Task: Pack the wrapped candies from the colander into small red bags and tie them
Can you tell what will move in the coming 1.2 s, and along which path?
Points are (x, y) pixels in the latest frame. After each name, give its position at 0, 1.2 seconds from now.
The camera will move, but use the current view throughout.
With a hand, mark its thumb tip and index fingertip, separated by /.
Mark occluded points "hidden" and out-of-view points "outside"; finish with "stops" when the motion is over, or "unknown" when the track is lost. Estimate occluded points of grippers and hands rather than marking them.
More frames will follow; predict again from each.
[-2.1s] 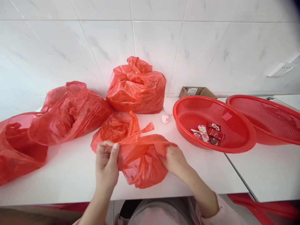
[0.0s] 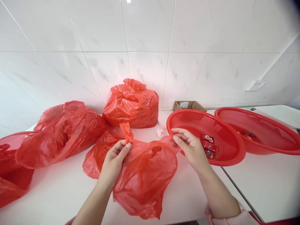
red plastic bag: (144, 176) (157, 181)
right hand: (173, 137)/(171, 131) (182, 136)/(177, 143)

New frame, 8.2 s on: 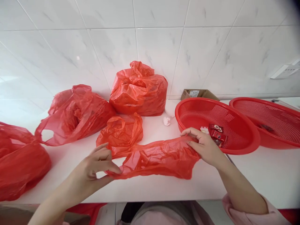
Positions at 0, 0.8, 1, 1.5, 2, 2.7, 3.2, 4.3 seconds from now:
red plastic bag: (158, 159) (171, 148) (169, 159) (180, 174) (183, 178) (176, 164) (185, 157) (177, 164)
small red and white wrapped candies: (199, 136) (199, 136) (199, 136) (199, 136) (199, 136) (199, 136) hidden (176, 154)
left hand: (118, 173)/(119, 177) (145, 148)/(139, 141) (146, 148)/(136, 136) (137, 187)/(136, 187) (140, 168)/(150, 162) (140, 156)/(143, 142) (150, 149)/(151, 133) (155, 137)/(151, 130)
right hand: (185, 140)/(182, 138) (201, 156)/(195, 148) (200, 184)/(184, 186) (229, 181)/(219, 171) (238, 199)/(214, 181) (224, 172)/(200, 153) unknown

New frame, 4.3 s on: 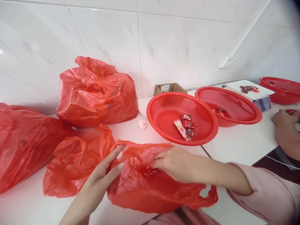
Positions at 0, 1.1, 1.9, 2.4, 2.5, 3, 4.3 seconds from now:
red plastic bag: (155, 182) (160, 178) (155, 178) (155, 171) (155, 172) (152, 175) (147, 176)
pink candy packet: (182, 130) (154, 140) (147, 172) stops
small red and white wrapped candies: (152, 169) (149, 178) stops
dark red wrapped candy: (190, 133) hidden (186, 128) (173, 123) (169, 128) (144, 167) (144, 167)
red wrapped candy with white lettering: (186, 117) (186, 117) (186, 117) (186, 119) (186, 120) (187, 122) (131, 160)
left hand: (123, 159)/(122, 145) (129, 157)/(130, 135) (128, 179)/(131, 143) (126, 165)/(126, 136) (126, 164)/(126, 135) (125, 169)/(124, 138) (123, 170)/(123, 136)
right hand: (163, 163)/(154, 169) (159, 145)/(159, 144) (187, 134)/(186, 128) (174, 122)/(173, 121) (169, 128)/(167, 129) (183, 121)/(181, 115) unknown

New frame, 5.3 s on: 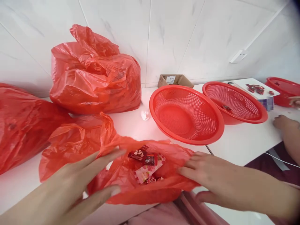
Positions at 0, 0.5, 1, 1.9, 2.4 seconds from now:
red plastic bag: (148, 174) (152, 171) (159, 182) (135, 166) (151, 178)
right hand: (189, 192)/(168, 178) (237, 138)/(218, 132) (230, 105)/(211, 105) (157, 176)/(157, 172) (148, 145)/(143, 153)

